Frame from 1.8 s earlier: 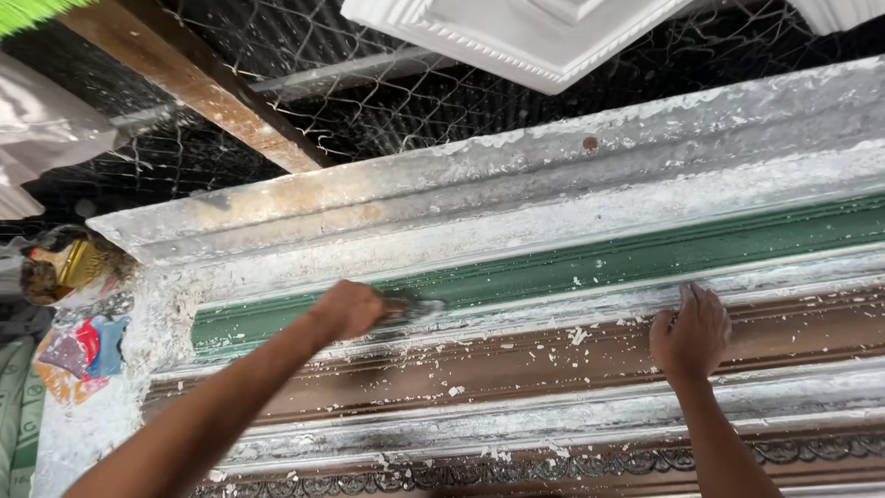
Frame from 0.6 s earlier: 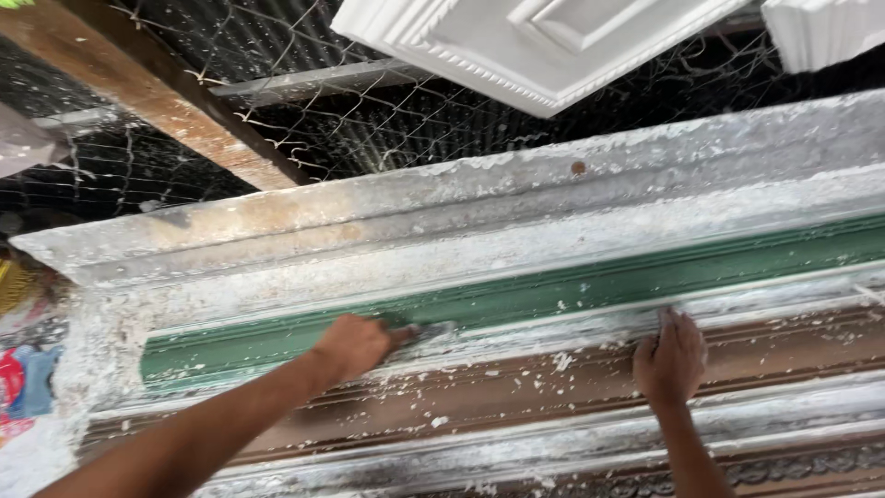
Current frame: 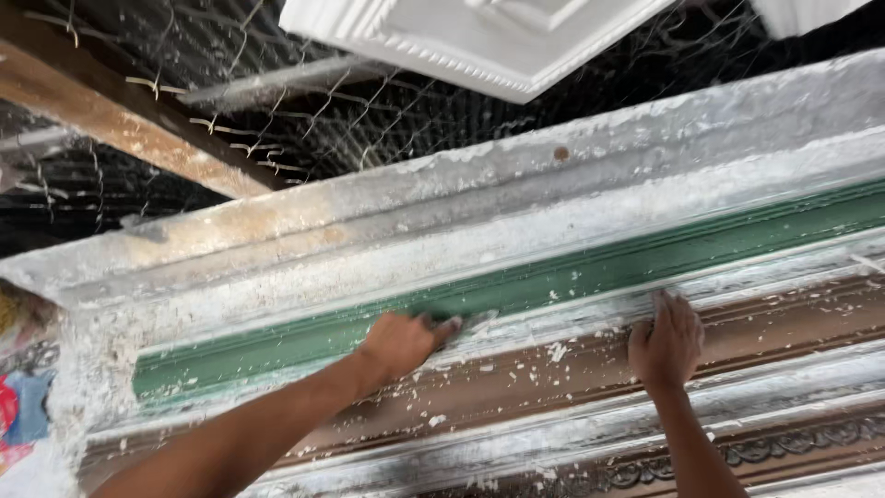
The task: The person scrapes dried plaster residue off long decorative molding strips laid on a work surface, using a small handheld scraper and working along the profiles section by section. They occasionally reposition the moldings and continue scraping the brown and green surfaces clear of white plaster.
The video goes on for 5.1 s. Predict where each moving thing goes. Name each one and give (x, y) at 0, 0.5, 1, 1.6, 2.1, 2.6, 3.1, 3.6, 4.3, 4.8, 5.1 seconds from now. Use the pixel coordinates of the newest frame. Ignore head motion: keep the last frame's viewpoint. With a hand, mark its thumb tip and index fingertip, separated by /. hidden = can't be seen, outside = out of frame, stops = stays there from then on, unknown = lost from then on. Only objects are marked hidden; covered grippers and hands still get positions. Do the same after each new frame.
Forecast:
small metal scraper: (459, 324) (441, 335) (468, 312) (460, 322) (484, 319) (487, 313) (513, 299) (633, 268) (661, 258) (743, 247) (838, 227)
left hand: (417, 339)/(444, 320) (418, 337)/(445, 324) (437, 322)/(455, 308) (433, 327)/(467, 310) (463, 328)/(494, 304) (467, 329)/(495, 304) (504, 311)/(513, 288) (603, 282)/(621, 265) (661, 272)/(663, 254) (746, 255)/(753, 239) (810, 236)/(827, 222)
right hand: (649, 318)/(661, 291) (643, 317)/(655, 289) (645, 318)/(656, 291) (645, 316)/(656, 289) (637, 319)/(650, 293) (623, 318)/(640, 298) (783, 282)/(795, 260) (813, 256)/(837, 235) outside outside outside

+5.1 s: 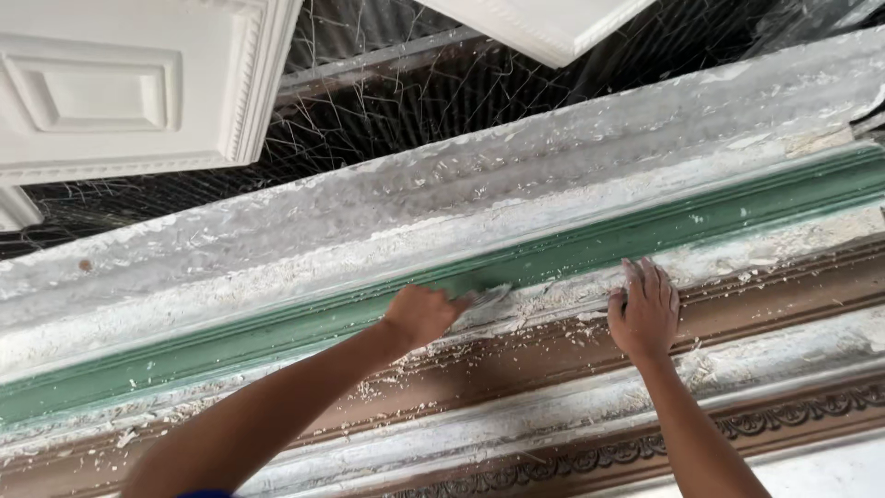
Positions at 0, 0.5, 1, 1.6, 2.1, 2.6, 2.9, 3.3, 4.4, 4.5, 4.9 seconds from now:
small metal scraper: (474, 299) (456, 304) (502, 296) (545, 292) (454, 460) outside outside outside outside stops
left hand: (444, 308)/(468, 293) (449, 308)/(471, 290) (467, 312)/(485, 293) (542, 320)/(524, 291) (482, 478)/(458, 470) outside outside outside outside outside outside
right hand: (618, 291)/(627, 261) (621, 290)/(630, 261) (618, 289)/(633, 261) (595, 294)/(599, 267) (536, 342)/(534, 341) outside outside outside outside outside outside

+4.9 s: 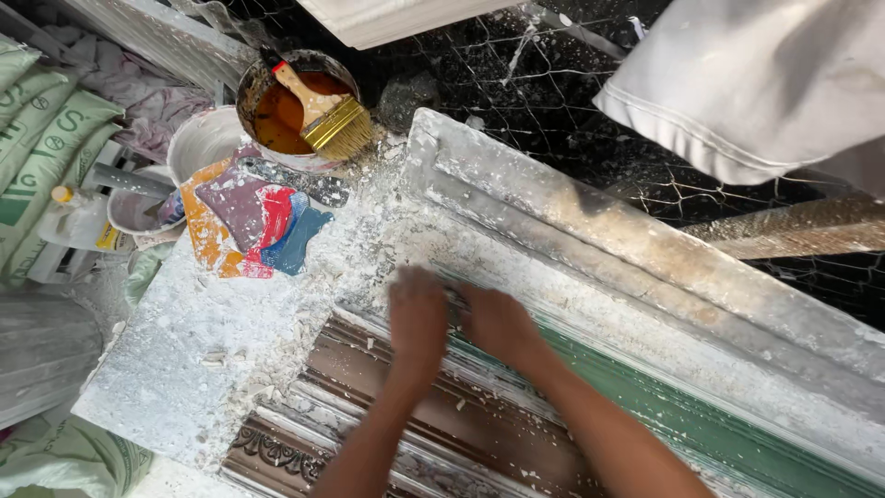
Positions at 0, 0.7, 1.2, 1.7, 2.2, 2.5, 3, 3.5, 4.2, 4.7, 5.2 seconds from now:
small metal scraper: (455, 300) (532, 294) (434, 279) (476, 270) (556, 324) (597, 356) (523, 320) (551, 327) (573, 308) (592, 323) (780, 418)
left hand: (439, 304)/(435, 281) (427, 332)/(418, 307) (448, 313)/(442, 292) (467, 277)/(470, 263) (546, 329)/(568, 322) (577, 352)/(590, 344) (496, 321)/(533, 324) (524, 316)/(564, 324) (578, 319)/(565, 298) (585, 328)/(584, 302) (761, 419)/(738, 405)
right hand: (470, 319)/(464, 293) (544, 311)/(535, 299) (453, 327)/(442, 307) (738, 492)/(772, 484) (727, 497)/(756, 483) (722, 497)/(750, 487) (716, 489)/(747, 482) (712, 488)/(740, 479) outside outside outside

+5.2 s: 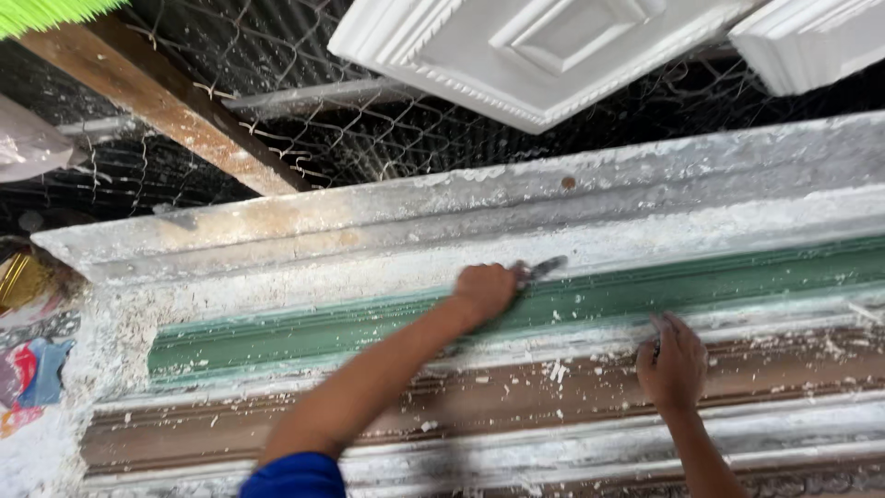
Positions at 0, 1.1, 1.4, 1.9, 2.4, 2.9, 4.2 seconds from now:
small metal scraper: (532, 271) (474, 277) (614, 260) (631, 255) (504, 293) (572, 275) (733, 237)
left hand: (515, 282)/(504, 282) (457, 285)/(447, 281) (592, 270)/(585, 266) (610, 266)/(602, 265) (486, 306)/(513, 282) (533, 284)/(558, 263) (709, 243)/(702, 241)
right hand: (650, 342)/(654, 317) (641, 342)/(649, 323) (640, 342)/(645, 321) (610, 356)/(608, 336) (852, 329)/(854, 303) (852, 320)/(859, 290) (844, 320)/(851, 292)

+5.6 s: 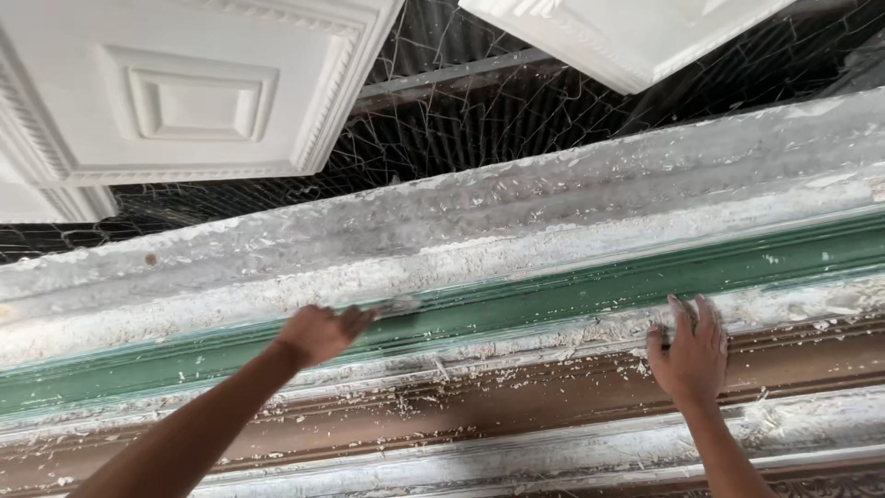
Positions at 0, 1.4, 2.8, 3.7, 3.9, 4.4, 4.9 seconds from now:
small metal scraper: (380, 310) (456, 293) (628, 264) (650, 253) (783, 231) (616, 249) (671, 243)
left hand: (372, 316)/(398, 300) (435, 310)/(454, 290) (595, 284)/(601, 269) (626, 267)/(632, 251) (731, 251)/(729, 243) (607, 258)/(603, 243) (654, 258)/(663, 234)
right hand: (657, 330)/(673, 299) (644, 331)/(667, 299) (865, 288)/outside (864, 293)/outside (866, 291)/outside (863, 292)/outside (870, 298)/outside

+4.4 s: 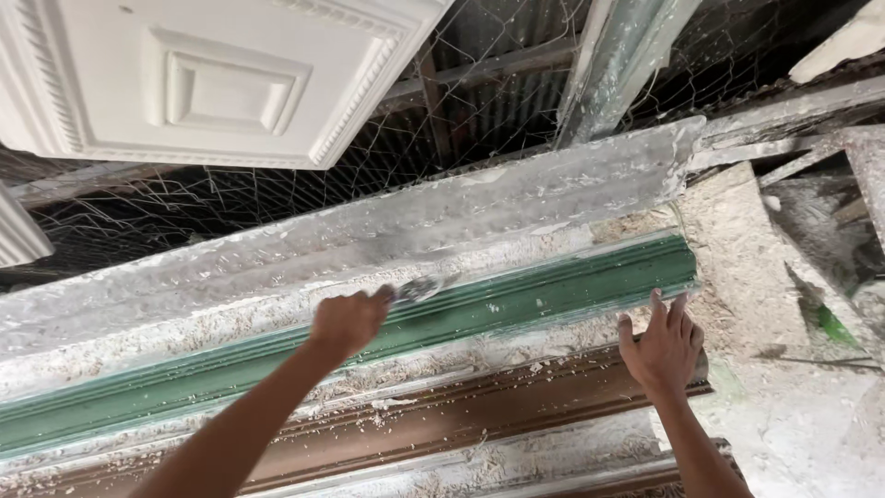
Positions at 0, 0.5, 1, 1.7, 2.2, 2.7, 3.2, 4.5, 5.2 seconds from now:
small metal scraper: (401, 293) (440, 287) (561, 255) (638, 253) (661, 230) (346, 416) outside outside outside
left hand: (389, 303)/(392, 287) (421, 304)/(433, 279) (526, 271)/(527, 263) (599, 284)/(604, 278) (627, 245)/(622, 249) (350, 444)/(336, 434) outside outside outside
right hand: (624, 319)/(658, 290) (628, 325)/(655, 296) (630, 327)/(656, 296) (630, 320)/(656, 295) (636, 321)/(654, 296) (624, 305)/(636, 283) outside outside outside

